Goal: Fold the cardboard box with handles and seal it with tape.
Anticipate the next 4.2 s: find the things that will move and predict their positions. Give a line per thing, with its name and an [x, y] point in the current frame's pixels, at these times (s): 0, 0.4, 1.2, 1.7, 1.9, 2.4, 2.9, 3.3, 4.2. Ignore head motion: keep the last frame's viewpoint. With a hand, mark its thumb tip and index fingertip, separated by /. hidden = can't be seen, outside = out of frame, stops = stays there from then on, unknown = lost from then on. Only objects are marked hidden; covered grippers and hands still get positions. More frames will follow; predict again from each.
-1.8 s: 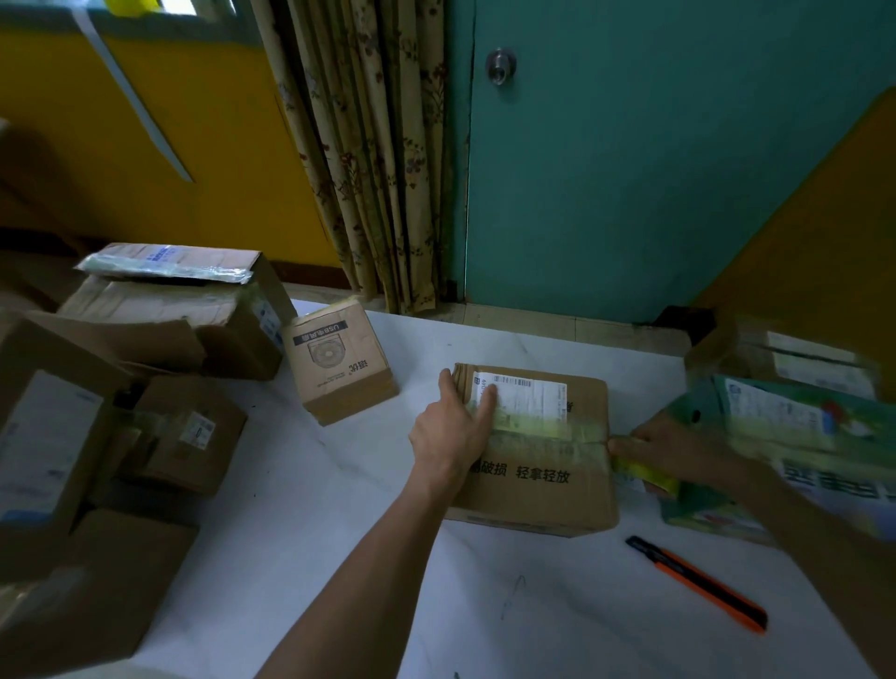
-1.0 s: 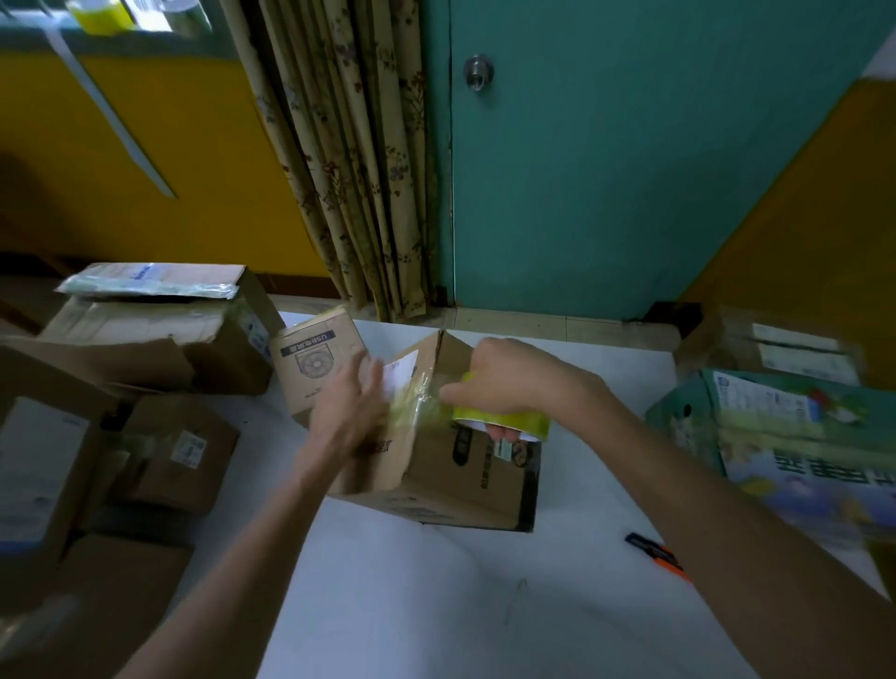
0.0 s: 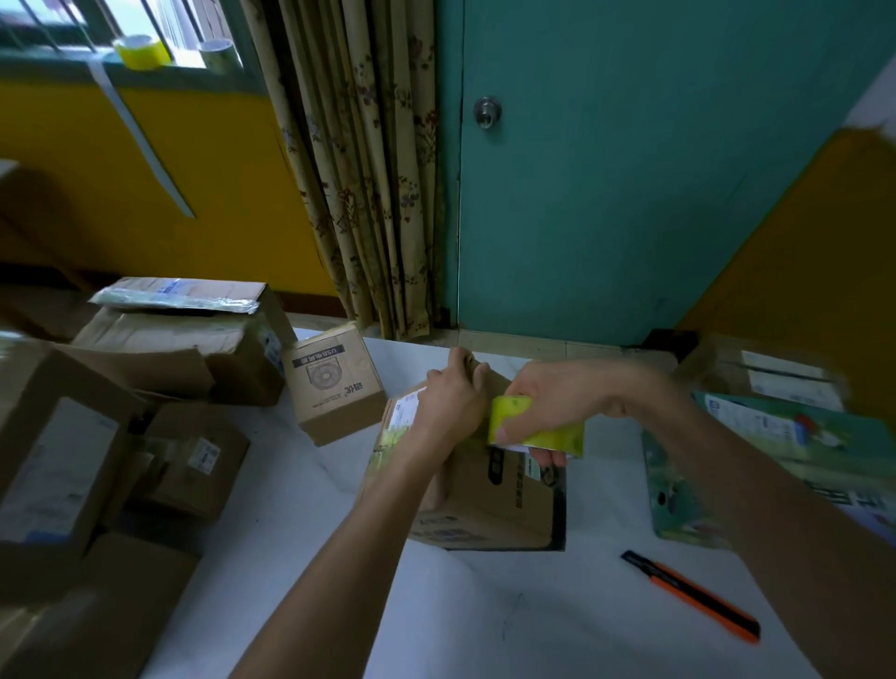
brown cardboard box with black print: [469, 462] [511, 488] [541, 479] [536, 477] [499, 482] [493, 484] [488, 483] [463, 474] [443, 452]
yellowish packing tape roll: [536, 427] [470, 460] [645, 447] [652, 475] [617, 506] [611, 543] [605, 537] [592, 520] [563, 551]
left hand: [483, 361]/[473, 364] [437, 416]/[434, 402] [497, 399]/[479, 398] [493, 397]/[476, 395] [483, 389]/[464, 379] [577, 444]/[535, 393] [606, 464]/[542, 409] [548, 444]/[539, 402] [455, 381]/[443, 352]
right hand: [496, 432]/[516, 437] [423, 450]/[437, 462] [562, 436]/[626, 419] [587, 447]/[652, 446] [563, 460]/[623, 477] [564, 490]/[621, 519] [571, 519]/[586, 538] [582, 511]/[591, 536] [527, 517]/[580, 531]

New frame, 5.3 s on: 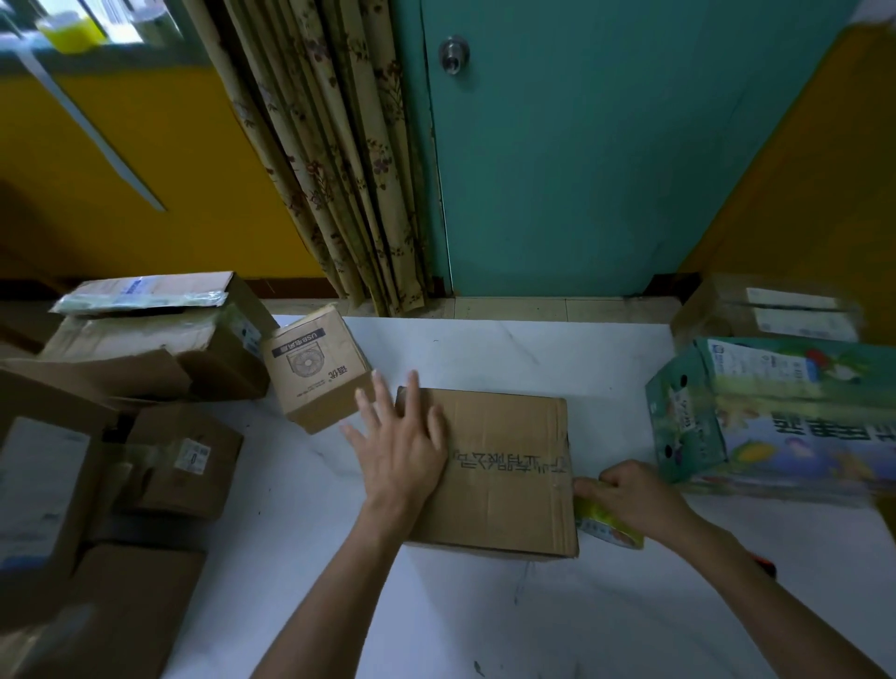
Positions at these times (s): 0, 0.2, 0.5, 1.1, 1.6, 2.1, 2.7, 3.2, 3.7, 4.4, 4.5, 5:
brown cardboard box with black print: [487, 472] [477, 471] [471, 465] [425, 470] [399, 463] [397, 461] [417, 462] [417, 459] [415, 458] [420, 456] [417, 454] [410, 453]
yellowish packing tape roll: [609, 522] [611, 523] [608, 522] [577, 500] [448, 463] [484, 450] [508, 479] [524, 489] [542, 508] [533, 539] [529, 547] [497, 549]
orange and black utility knife: [763, 566] [763, 566] [763, 566] [763, 566] [763, 566] [763, 566] [763, 566] [763, 566] [763, 566] [763, 566] [763, 566] [683, 548]
left hand: [433, 404]/[406, 368] [544, 437]/[507, 383] [576, 449]/[545, 378] [492, 431]/[485, 376] [380, 410]/[373, 357] [357, 415]/[341, 360] [361, 410]/[350, 343] [494, 416]/[468, 364] [511, 439]/[471, 369] [514, 457]/[500, 383] [508, 460]/[500, 385] [505, 463]/[503, 400]
right hand: [567, 486]/[618, 510] [568, 488]/[622, 509] [580, 485]/[615, 509] [545, 490]/[579, 497] [411, 452]/[458, 456] [453, 413]/[515, 436] [491, 435]/[541, 470] [521, 448]/[550, 482] [544, 456]/[577, 510] [545, 503]/[550, 538] [549, 499]/[563, 543] [708, 583]/[714, 561]

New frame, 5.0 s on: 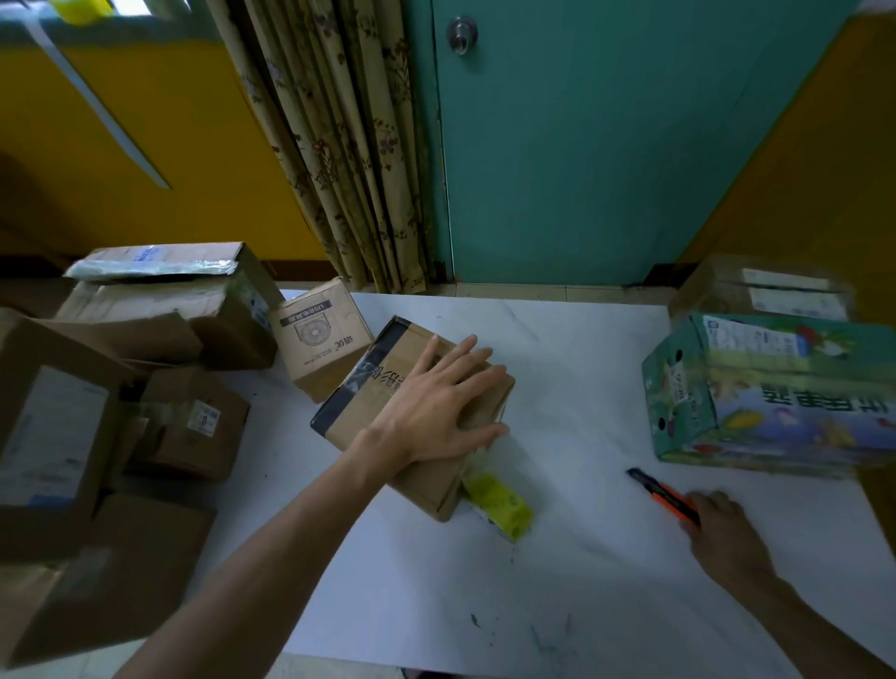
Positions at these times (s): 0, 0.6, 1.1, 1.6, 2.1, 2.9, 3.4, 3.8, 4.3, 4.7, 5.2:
brown cardboard box with black print: [414, 416] [418, 415] [418, 415] [418, 415] [418, 415] [418, 415] [418, 415] [418, 415] [415, 413] [405, 399] [407, 400]
yellowish packing tape roll: [497, 505] [497, 505] [495, 507] [500, 508] [496, 511] [495, 511] [494, 512] [491, 513] [513, 582] [522, 597] [495, 599]
orange and black utility knife: [672, 503] [553, 496] [554, 491] [534, 490] [572, 491] [564, 475] [636, 476] [661, 495] stops
left hand: [506, 421]/[505, 364] [489, 532]/[474, 527] [511, 505]/[512, 526] [518, 511]/[523, 521] [507, 511]/[513, 519] [500, 511]/[505, 525] [498, 514]/[489, 521] [486, 506]/[470, 479] [475, 493]/[485, 488] [435, 491]/[441, 477] [492, 551]/[494, 555]
right hand: [696, 549]/[702, 528] [558, 519]/[559, 498] [565, 493]/[554, 474] [544, 499]/[533, 476] [576, 499]/[562, 477] [556, 481]/[550, 470] [645, 505]/[651, 491] [520, 513]/[519, 494] [514, 536]/[536, 570] [525, 552]/[542, 590] [491, 567]/[500, 596]

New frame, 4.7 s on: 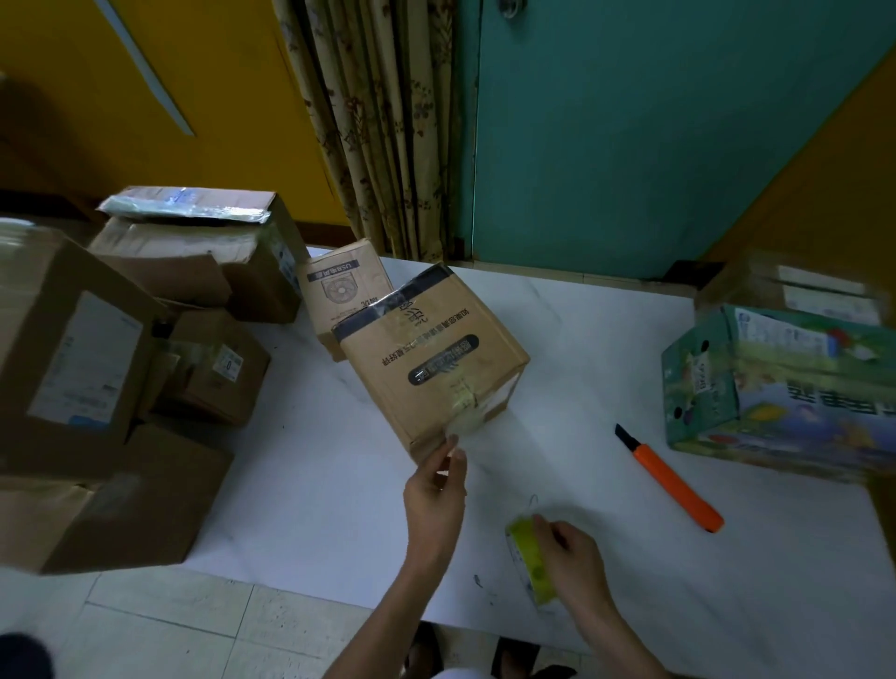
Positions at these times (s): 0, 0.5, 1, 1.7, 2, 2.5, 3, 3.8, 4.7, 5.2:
brown cardboard box with black print: [431, 361] [433, 362] [433, 362] [433, 362] [433, 362] [431, 362] [440, 358] [491, 375] [505, 373] [506, 371]
yellowish packing tape roll: [531, 559] [505, 557] [476, 561] [439, 529] [418, 502] [410, 509] stops
left hand: [453, 452]/[460, 439] [503, 515]/[504, 518] [451, 545]/[465, 538] [421, 514]/[426, 509] [404, 494]/[391, 481] [332, 340]/[325, 321] [433, 308]/[390, 285] [417, 316]/[447, 337] [467, 326]/[442, 340] [509, 335]/[440, 331]
right hand: [534, 519]/[549, 555] [500, 530]/[508, 557] [474, 549]/[473, 560] [433, 524]/[429, 527] [404, 527]/[394, 503] [480, 368]/[475, 374] [466, 360]/[469, 374] [431, 365]/[457, 343] [562, 338]/[567, 369] [506, 337]/[577, 348]

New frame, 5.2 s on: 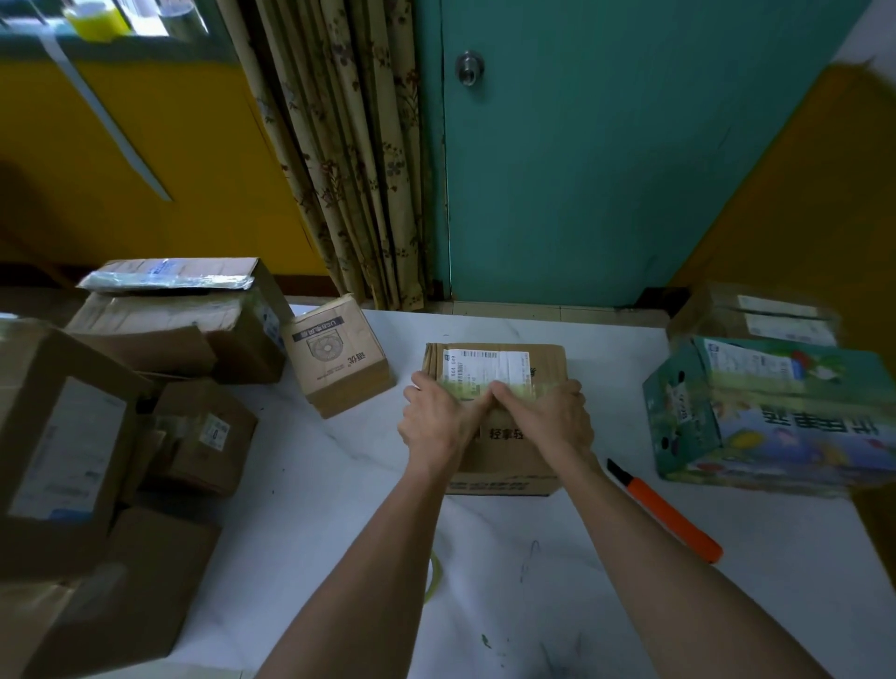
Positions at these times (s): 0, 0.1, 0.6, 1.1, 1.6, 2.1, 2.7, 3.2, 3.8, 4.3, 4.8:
brown cardboard box with black print: [496, 417] [496, 418] [495, 417] [498, 419] [496, 419] [497, 419] [496, 419] [495, 419] [492, 414] [497, 415] [467, 422]
left hand: [496, 383]/[428, 383] [486, 383]/[429, 383] [431, 368]/[426, 380] [475, 400]/[434, 378] [458, 384]/[428, 384] [442, 373]/[430, 395] [444, 398]/[438, 427] [450, 387]/[433, 430] [424, 376]/[428, 425] [421, 380]/[457, 404] [459, 380]/[404, 393]
right hand: [493, 385]/[562, 390] [496, 387]/[561, 392] [565, 379]/[553, 406] [521, 402]/[553, 397] [533, 392]/[555, 403] [562, 379]/[557, 419] [552, 399]/[548, 436] [521, 395]/[549, 425] [563, 376]/[541, 406] [471, 408]/[496, 373] [467, 392]/[521, 402]

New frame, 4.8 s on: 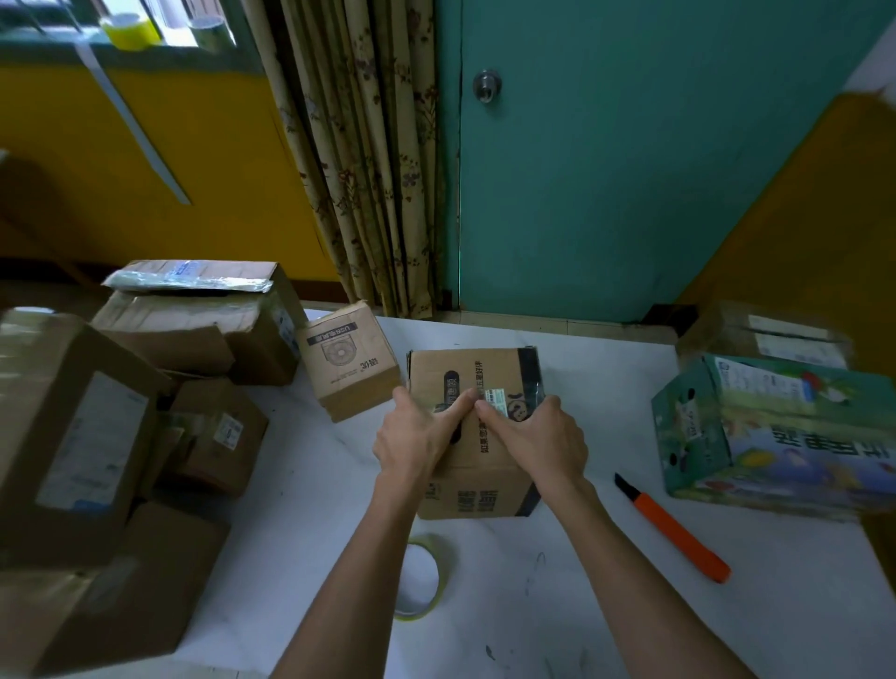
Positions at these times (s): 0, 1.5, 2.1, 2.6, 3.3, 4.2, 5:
brown cardboard box with black print: [476, 431] [501, 432] [502, 433] [505, 435] [501, 434] [512, 434] [498, 447]
left hand: [472, 388]/[416, 399] [465, 373]/[445, 393] [443, 366]/[447, 392] [489, 410]/[456, 411] [457, 376]/[450, 418] [428, 407]/[438, 413] [489, 415]/[434, 422]
right hand: [480, 400]/[532, 413] [509, 396]/[555, 403] [574, 387]/[558, 416] [512, 415]/[552, 415] [570, 392]/[555, 439] [477, 416]/[491, 391] [509, 417]/[571, 418]

